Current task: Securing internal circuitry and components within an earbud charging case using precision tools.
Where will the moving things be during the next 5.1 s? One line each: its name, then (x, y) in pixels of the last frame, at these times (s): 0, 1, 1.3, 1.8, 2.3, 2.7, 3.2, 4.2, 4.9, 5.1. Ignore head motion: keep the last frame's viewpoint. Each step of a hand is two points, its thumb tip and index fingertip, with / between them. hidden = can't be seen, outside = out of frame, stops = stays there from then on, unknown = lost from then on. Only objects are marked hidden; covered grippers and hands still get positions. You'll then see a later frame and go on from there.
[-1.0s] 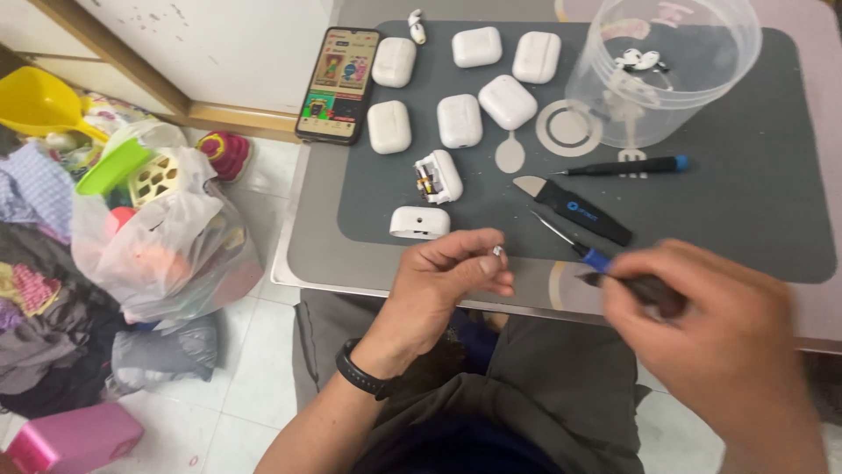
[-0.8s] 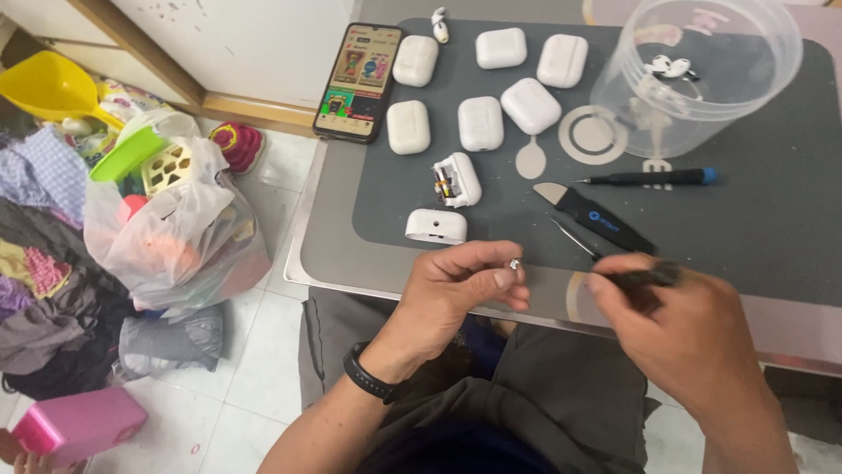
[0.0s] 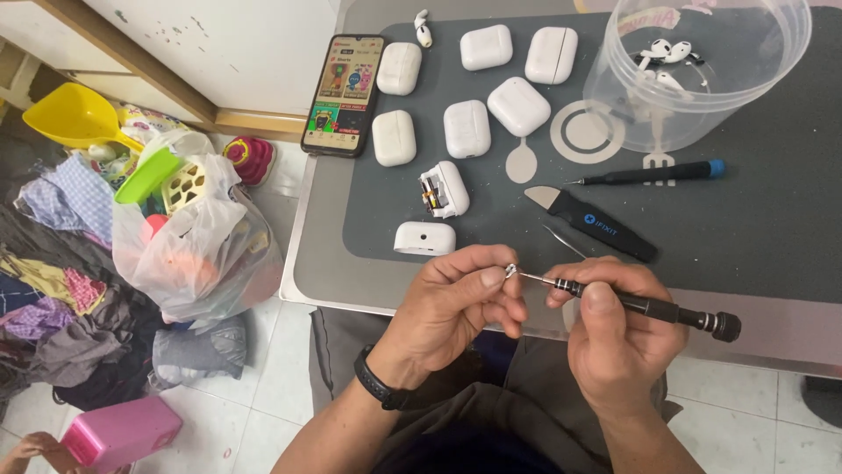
black precision screwdriver with silver rings: (645, 305) (607, 244) (625, 253) (649, 300) (637, 313) (632, 279) (631, 291) (630, 312) (607, 288) (604, 295)
tiny metal component: (510, 271) (523, 288) (523, 292) (528, 295) (509, 288) (512, 294) (512, 296) (505, 284) (496, 279) (493, 279)
left hand: (500, 277)/(519, 260) (517, 291)/(539, 273) (513, 287)/(537, 273) (517, 288)/(534, 284) (494, 288)/(531, 274) (499, 293)/(529, 285) (498, 292)/(531, 289) (491, 282)/(522, 270) (484, 276)/(511, 269) (483, 274)/(510, 275)
right hand: (591, 284)/(576, 281) (572, 247)/(558, 266) (577, 248)/(559, 270) (593, 284)/(571, 304) (582, 288)/(561, 294) (582, 274)/(561, 296) (578, 280)/(555, 296) (575, 290)/(559, 294) (563, 281)/(544, 278) (560, 289)/(543, 280)

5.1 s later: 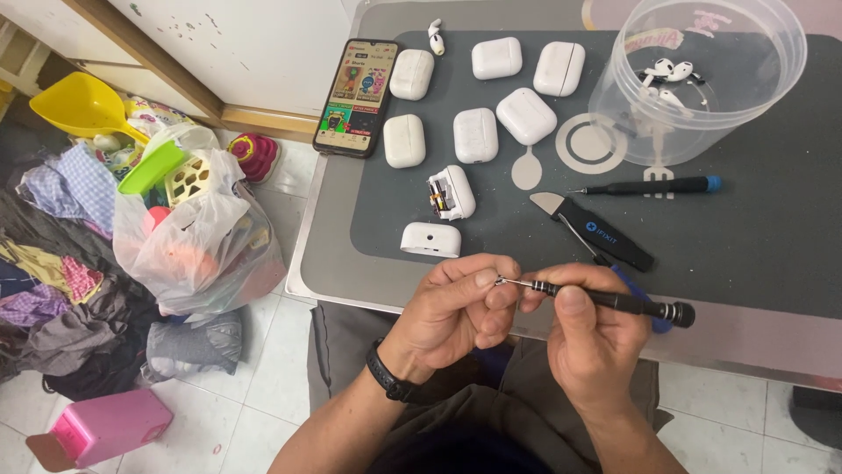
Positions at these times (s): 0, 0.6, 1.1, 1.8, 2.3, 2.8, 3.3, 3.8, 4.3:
black precision screwdriver with silver rings: (608, 299) (607, 304) (603, 265) (610, 329) (572, 349) (599, 307) (594, 294) (602, 297) (597, 311)
tiny metal component: (500, 280) (499, 284) (517, 304) (518, 301) (522, 306) (526, 311) stops
left hand: (490, 275)/(516, 278) (492, 278)/(515, 298) (505, 296)/(536, 285) (512, 302)/(533, 301) (508, 316)/(516, 311) (518, 324)/(531, 305) stops
right hand: (566, 292)/(548, 283) (567, 296)/(548, 284) (573, 268)/(554, 282) (567, 314)/(552, 304) (518, 335)/(526, 310) (538, 312)/(523, 322) (541, 308)/(533, 323) (541, 315)/(525, 309) (542, 315)/(529, 321)

